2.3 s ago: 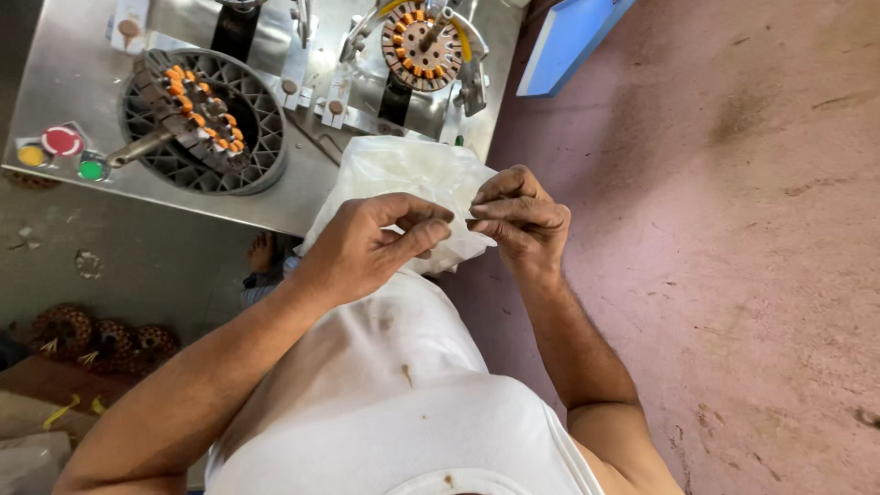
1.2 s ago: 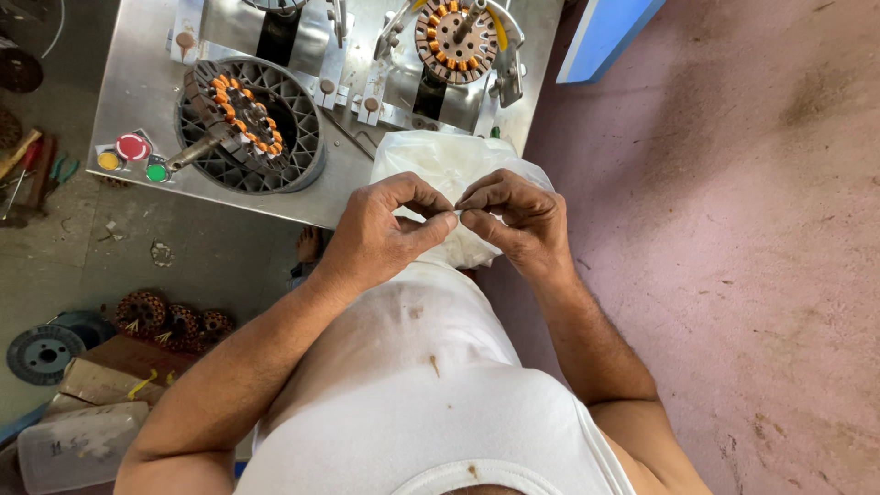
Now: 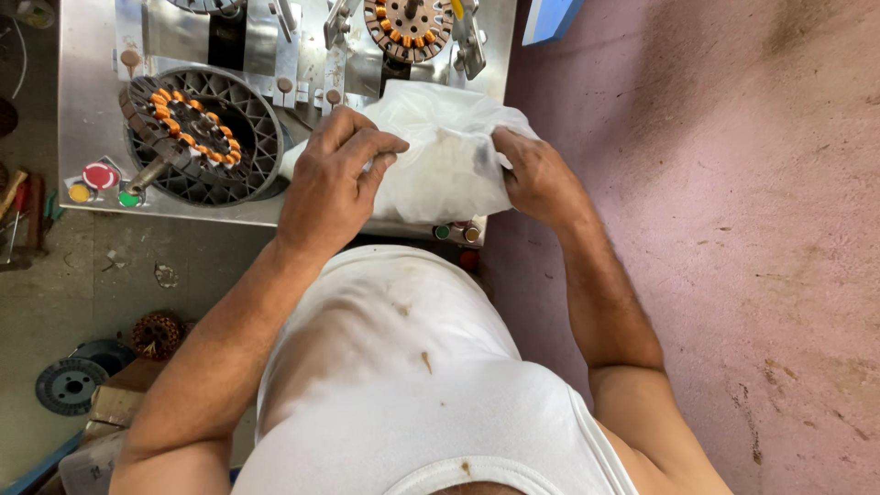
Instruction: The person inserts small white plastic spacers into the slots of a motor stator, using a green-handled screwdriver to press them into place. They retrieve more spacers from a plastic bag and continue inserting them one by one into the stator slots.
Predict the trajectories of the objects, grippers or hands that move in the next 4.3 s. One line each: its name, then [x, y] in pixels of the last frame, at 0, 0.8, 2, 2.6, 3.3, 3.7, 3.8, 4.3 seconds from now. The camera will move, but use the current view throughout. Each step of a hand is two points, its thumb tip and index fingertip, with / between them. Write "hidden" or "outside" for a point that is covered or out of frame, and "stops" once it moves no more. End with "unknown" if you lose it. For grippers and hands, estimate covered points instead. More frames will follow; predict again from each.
translucent white plastic bag of spacers: [433, 154] [413, 149] [354, 154] [356, 159] [323, 137] [274, 156] [365, 166] [365, 166]
small white plastic spacer: hidden [392, 149] hidden hidden hidden hidden hidden [362, 226]
left hand: [399, 163]/[403, 149] [397, 155]/[391, 144] [387, 172]/[400, 161] [388, 165]/[395, 151] [382, 199]/[386, 186] [369, 217]/[371, 200] [362, 226]/[363, 210] [359, 236]/[369, 225]
right hand: [496, 160]/[486, 141] [452, 169]/[444, 156] [425, 185]/[403, 180] [431, 166]/[428, 150] [426, 158]/[426, 147] [440, 150]/[433, 135] [455, 150]/[449, 133] [371, 249]/[365, 236]

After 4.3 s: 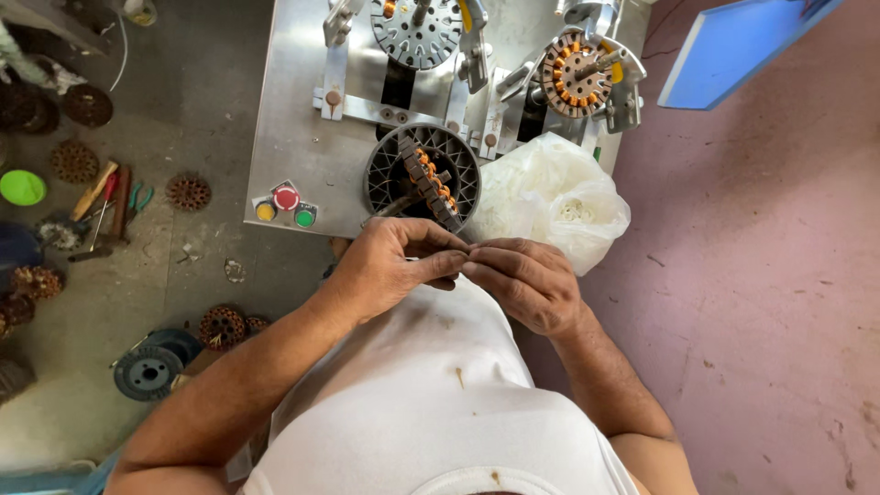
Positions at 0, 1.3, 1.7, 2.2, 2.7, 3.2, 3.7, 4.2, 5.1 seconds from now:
copper-wound motor stator with shaft: [429, 180] [429, 180] [429, 180] [429, 180] [445, 194] stops
small white plastic spacer: [467, 250] [465, 233] [463, 232] [465, 214] [463, 198] [460, 200] [458, 202] stops
left hand: [465, 259]/[470, 251] [458, 245]/[459, 224] [456, 239]/[453, 224] [449, 224]/[440, 196] [440, 216]/[441, 165] [442, 215]/[439, 169] stops
right hand: [471, 273]/[474, 261] [471, 249]/[475, 227] [466, 241]/[471, 224] [471, 223]/[474, 211] [470, 209]/[472, 198] [469, 209]/[470, 203] [469, 214]/[467, 204] [468, 208]/[468, 201] [467, 216]/[468, 207]

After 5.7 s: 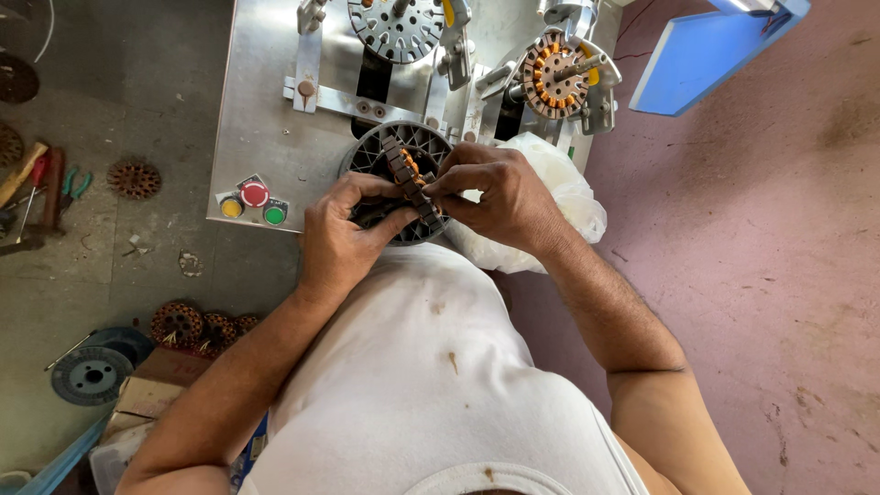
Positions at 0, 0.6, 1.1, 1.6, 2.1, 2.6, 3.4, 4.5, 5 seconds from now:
copper-wound motor stator with shaft: [411, 180] [412, 184] [408, 190] [409, 197] [400, 201] [382, 198] [394, 193] [411, 181] [411, 181]
small white plastic spacer: hidden hidden hidden hidden hidden hidden [564, 241] [427, 240] [418, 252]
left hand: [414, 212]/[393, 190] [408, 212]/[398, 201] [405, 215]/[394, 207] [409, 221]/[393, 212] [368, 209]/[362, 190] [411, 259]/[356, 141] [393, 229]/[380, 153] [416, 251]/[415, 241] [417, 259]/[413, 253]
right hand: [440, 201]/[434, 191] [434, 203]/[437, 192] [431, 207]/[432, 188] [431, 215]/[425, 199] [534, 222]/[539, 215] [514, 229]/[513, 219] [536, 219]/[540, 205] [431, 249]/[437, 229] [426, 262]/[430, 250]

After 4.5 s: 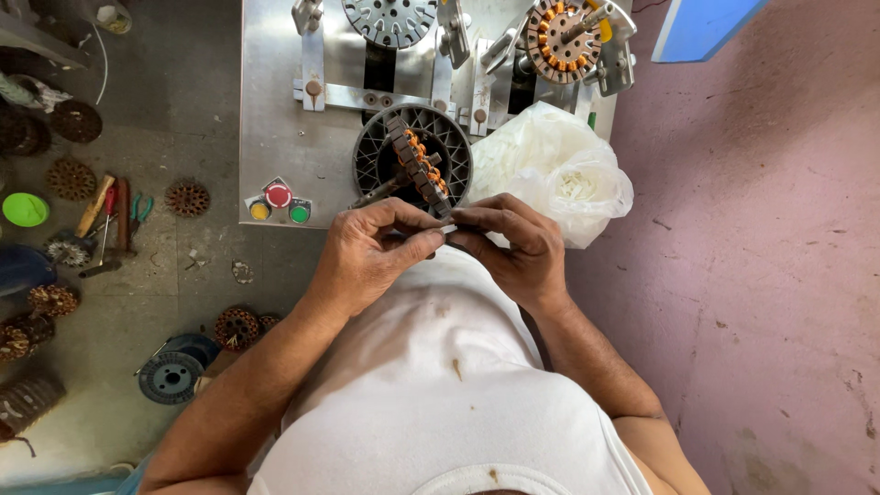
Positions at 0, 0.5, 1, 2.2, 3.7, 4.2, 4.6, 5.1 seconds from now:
copper-wound motor stator with shaft: [419, 165] [419, 165] [419, 165] [411, 210] [411, 225] [415, 226] [409, 215] [415, 210]
small white plastic spacer: [448, 228] [440, 242] [440, 229] [429, 224] hidden hidden [425, 221] [429, 223]
left hand: [437, 241]/[435, 231] [439, 249]/[434, 243] [434, 242]/[431, 225] [418, 244]/[402, 179] [408, 238]/[408, 191] [409, 238]/[408, 191] [412, 243]/[393, 222] [410, 235]/[399, 226]
right hand: [453, 238]/[458, 217] [449, 251]/[453, 239] [449, 242]/[448, 223] [436, 232]/[439, 228] [440, 238]/[437, 228] [434, 234]/[434, 230] [438, 230]/[432, 221] [438, 223]/[435, 214]

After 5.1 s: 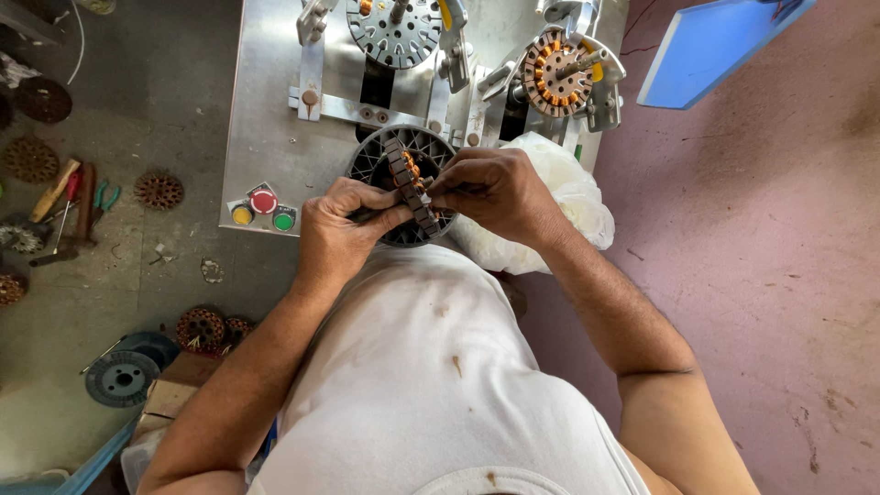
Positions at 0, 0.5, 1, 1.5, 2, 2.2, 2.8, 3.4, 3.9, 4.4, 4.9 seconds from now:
translucent white plastic bag of spacers: [550, 199] [550, 199] [550, 199] [550, 199] [550, 199] [550, 199] [550, 199] [550, 199] [550, 199] [476, 219] [507, 202]
copper-wound motor stator with shaft: [411, 184] [411, 185] [409, 190] [411, 186] [394, 188] [390, 194] [398, 199] [394, 198] [284, 267] stops
left hand: [405, 213]/[394, 203] [404, 208]/[397, 199] [405, 211]/[395, 203] [398, 207]/[390, 195] [417, 249]/[366, 127] [421, 254]/[363, 135] [405, 246]/[379, 150] [395, 227]/[379, 164] [288, 311]/[251, 269] [445, 296]/[452, 258] [438, 251]/[436, 248]
right hand: [434, 199]/[431, 190] [430, 198]/[432, 190] [425, 205]/[428, 186] [441, 197]/[441, 169] [559, 218]/[555, 207] [536, 214]/[530, 205] [540, 224]/[538, 215] [536, 213]/[532, 208] [479, 226]/[495, 200] [470, 248]/[462, 235] [508, 268]/[503, 219]

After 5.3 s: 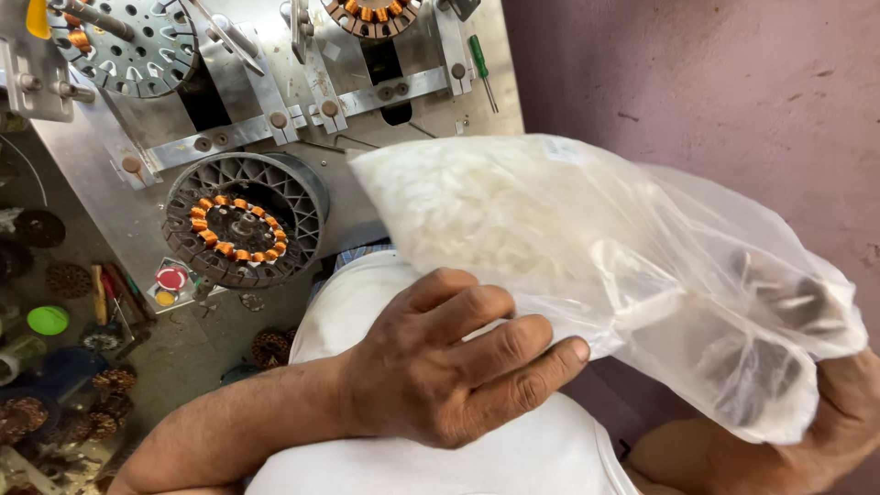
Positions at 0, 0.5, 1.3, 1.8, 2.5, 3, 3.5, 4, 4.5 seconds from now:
translucent white plastic bag of spacers: [577, 258] [553, 216] hidden hidden hidden hidden hidden hidden hidden
left hand: [529, 359]/[562, 336] [421, 244]/[420, 230] [415, 118]/[413, 98] [414, 125]/[413, 100] [429, 137]/[433, 121] [407, 124]/[407, 109] [425, 104]/[426, 89] [430, 100]/[427, 91] [431, 111]/[430, 101]
right hand: [703, 323]/[759, 261] [593, 233]/[608, 211] [477, 168]/[495, 165] [479, 156]/[496, 154] [479, 151]/[495, 149] [479, 153]/[492, 151] [482, 157]/[493, 155] [486, 153]/[495, 151] [488, 161]/[495, 158]

